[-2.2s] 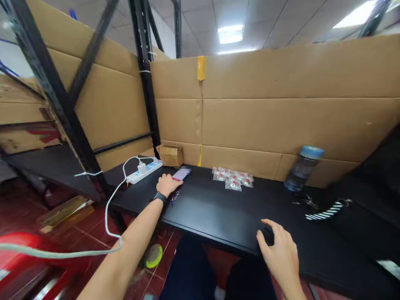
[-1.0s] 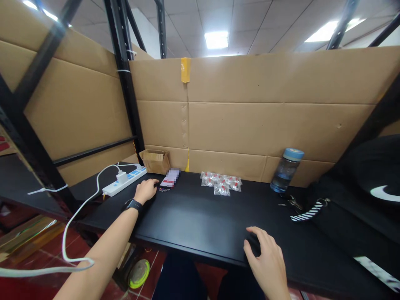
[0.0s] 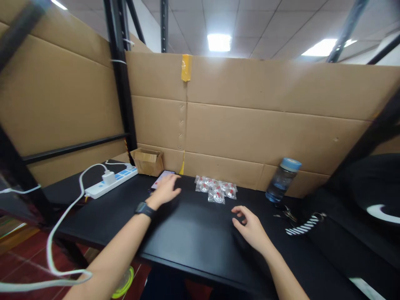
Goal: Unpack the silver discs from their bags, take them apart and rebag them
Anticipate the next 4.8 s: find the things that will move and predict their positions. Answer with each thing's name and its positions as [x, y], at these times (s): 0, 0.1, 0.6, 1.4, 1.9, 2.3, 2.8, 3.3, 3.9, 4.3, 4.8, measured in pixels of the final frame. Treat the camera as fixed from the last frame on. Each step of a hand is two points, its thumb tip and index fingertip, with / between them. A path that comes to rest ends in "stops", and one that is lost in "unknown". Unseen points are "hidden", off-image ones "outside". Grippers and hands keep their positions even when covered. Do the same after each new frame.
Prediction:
small clear plastic bag: [216, 197] [216, 197] [214, 197] [219, 204] [214, 196] [215, 196] [218, 191] [218, 191] [220, 183] [221, 185] [225, 194]
silver disc with red center: hidden hidden hidden [220, 200] [215, 196] [215, 197] [216, 208] stops
left hand: [179, 189]/[181, 178] [197, 191]/[200, 185] [209, 200]/[213, 194] [213, 205]/[217, 191] [213, 186]/[214, 187] [214, 188]/[215, 189] [214, 188]/[216, 187] [216, 189]/[214, 188] [220, 199]/[225, 194] [219, 195]/[223, 198] [220, 200]/[227, 205]
right hand: [236, 219]/[232, 213] [226, 210]/[221, 200] [220, 206]/[218, 200] [224, 191]/[224, 187] [225, 190]/[224, 184] [224, 190]/[225, 185] [227, 189]/[226, 182] [223, 193]/[223, 189] [225, 189]/[227, 188] [227, 187]/[230, 188] [224, 189]/[223, 188]

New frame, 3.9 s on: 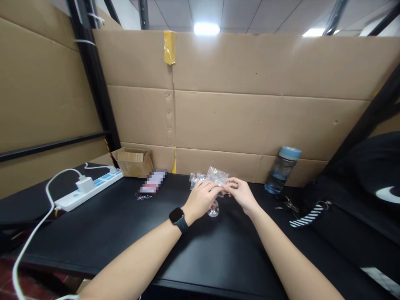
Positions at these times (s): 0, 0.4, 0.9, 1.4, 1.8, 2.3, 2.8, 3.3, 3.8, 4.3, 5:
small clear plastic bag: [217, 179] [218, 182] [223, 192] [223, 188] [189, 167] [181, 174] [183, 177] stops
small clear plastic bag: hidden hidden hidden hidden [227, 186] [227, 186] [229, 188] [219, 185] [216, 193] [216, 201] [216, 194]
silver disc with red center: hidden hidden hidden hidden hidden hidden hidden hidden [215, 195] [215, 200] [214, 205]
left hand: [218, 198]/[223, 192] [216, 193]/[221, 196] [218, 199]/[226, 204] [219, 199]/[229, 196] [190, 177]/[197, 174] [189, 184]/[184, 177] [186, 182]/[186, 177] [212, 187]/[212, 181] [213, 199]/[212, 183] [213, 206]/[214, 194] [212, 190]/[213, 190]
right hand: [223, 186]/[225, 184] [225, 184]/[228, 185] [222, 186]/[220, 184] [227, 179]/[222, 184] [229, 179]/[225, 179] [236, 196]/[226, 186] [231, 194]/[229, 190] [227, 186]/[224, 183] [221, 187]/[222, 187] [220, 188]/[219, 193] [224, 182]/[221, 182]

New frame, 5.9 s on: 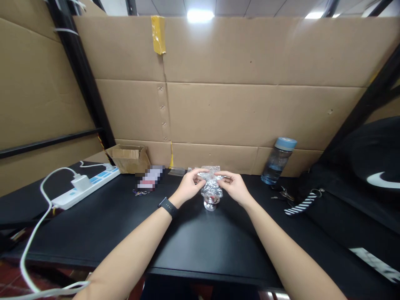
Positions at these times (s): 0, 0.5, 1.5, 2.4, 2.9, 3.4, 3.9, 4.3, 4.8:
small clear plastic bag: [211, 182] [212, 179] [179, 170] [179, 168] [181, 169] [180, 168] [178, 171] stops
silver disc with red center: hidden hidden [207, 186] [207, 186] [207, 186] [207, 186] [206, 188] [203, 192] [201, 194]
silver disc with red center: hidden hidden [215, 187] [215, 187] [215, 187] [216, 188] [216, 192] [220, 197] [219, 201]
left hand: [206, 182]/[209, 173] [215, 197]/[214, 176] [178, 176]/[181, 171] [178, 176]/[178, 170] [181, 176]/[180, 169] [180, 173]/[179, 169] [201, 186]/[209, 183] [203, 196]/[207, 194] [193, 184]/[201, 176]
right hand: [218, 182]/[215, 176] [219, 181]/[219, 167] [218, 182]/[215, 174] [220, 186]/[214, 179] [219, 188]/[214, 182] [222, 194]/[212, 187] [219, 200]/[207, 194] [225, 197]/[218, 199] [219, 198]/[216, 194]

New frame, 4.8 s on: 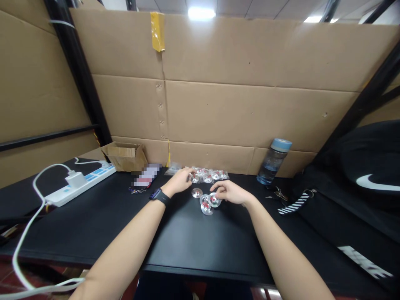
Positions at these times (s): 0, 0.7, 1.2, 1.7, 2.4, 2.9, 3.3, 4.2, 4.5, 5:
small clear plastic bag: [194, 175] [193, 176] [209, 183] [210, 183] [211, 178] [211, 174] [190, 159] [176, 169] stops
silver disc with red center: hidden hidden [209, 187] [208, 196] [215, 197] stops
left hand: [189, 183]/[198, 175] [191, 172]/[194, 172] [211, 182]/[213, 177] [210, 196]/[210, 173] [206, 180]/[207, 178] [213, 188]/[216, 186] [190, 169]/[195, 167] [170, 177]/[178, 175] [173, 177]/[180, 170] [182, 173]/[182, 172]
right hand: [215, 197]/[212, 193] [214, 186]/[211, 183] [212, 194]/[212, 185] [217, 179]/[215, 180] [217, 178]/[222, 171] [214, 181]/[217, 167] [217, 177]/[218, 166] [210, 186]/[206, 181] [209, 186]/[206, 183] [212, 187]/[207, 181]

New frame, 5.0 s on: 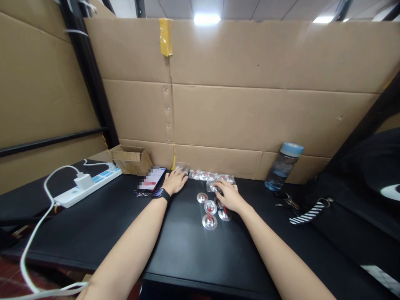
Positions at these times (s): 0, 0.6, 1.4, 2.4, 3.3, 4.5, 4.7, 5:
small clear plastic bag: [213, 185] [220, 182] [214, 187] [215, 179] [181, 165] [182, 170] stops
silver disc with red center: hidden [220, 185] [213, 192] [218, 211] stops
left hand: [187, 177]/[187, 175] [188, 176]/[189, 174] [214, 201]/[218, 185] [211, 182]/[212, 172] [178, 171]/[180, 173] [184, 176]/[184, 167] [183, 174]/[184, 167] [196, 172]/[197, 169]
right hand: [217, 192]/[212, 185] [224, 188]/[219, 184] [219, 184]/[218, 189] [221, 184]/[220, 173] [230, 186]/[225, 177] [225, 187]/[224, 181] [229, 185]/[227, 181] [226, 178]/[224, 178]

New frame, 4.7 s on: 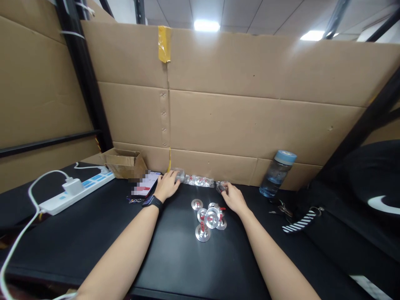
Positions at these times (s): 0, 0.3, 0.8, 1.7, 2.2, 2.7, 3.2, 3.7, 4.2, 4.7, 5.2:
small clear plastic bag: [221, 187] [219, 185] [210, 196] [208, 189] [209, 189] [210, 182] [176, 177] [178, 174] [177, 177] stops
small clear plastic bag: hidden hidden hidden hidden hidden hidden [223, 186] [223, 186] [227, 188] [210, 193] [213, 205]
silver disc with red center: hidden [219, 185] [209, 197] [205, 210] stops
left hand: [179, 179]/[180, 172] [192, 178]/[193, 175] [207, 209]/[213, 187] [209, 194]/[208, 187] [206, 193]/[208, 178] [207, 195]/[213, 192] [178, 182]/[181, 181] [179, 185]/[180, 183] [183, 183]/[181, 182] [209, 199]/[212, 186] [209, 211]/[212, 199]
right hand: [225, 191]/[222, 187] [221, 185]/[219, 184] [215, 192]/[217, 194] [215, 194]/[217, 182] [217, 192]/[215, 183] [215, 195]/[214, 178] [226, 193]/[221, 183] [228, 197]/[223, 188] [231, 189]/[229, 186] [214, 195]/[217, 193] [216, 193]/[216, 197]

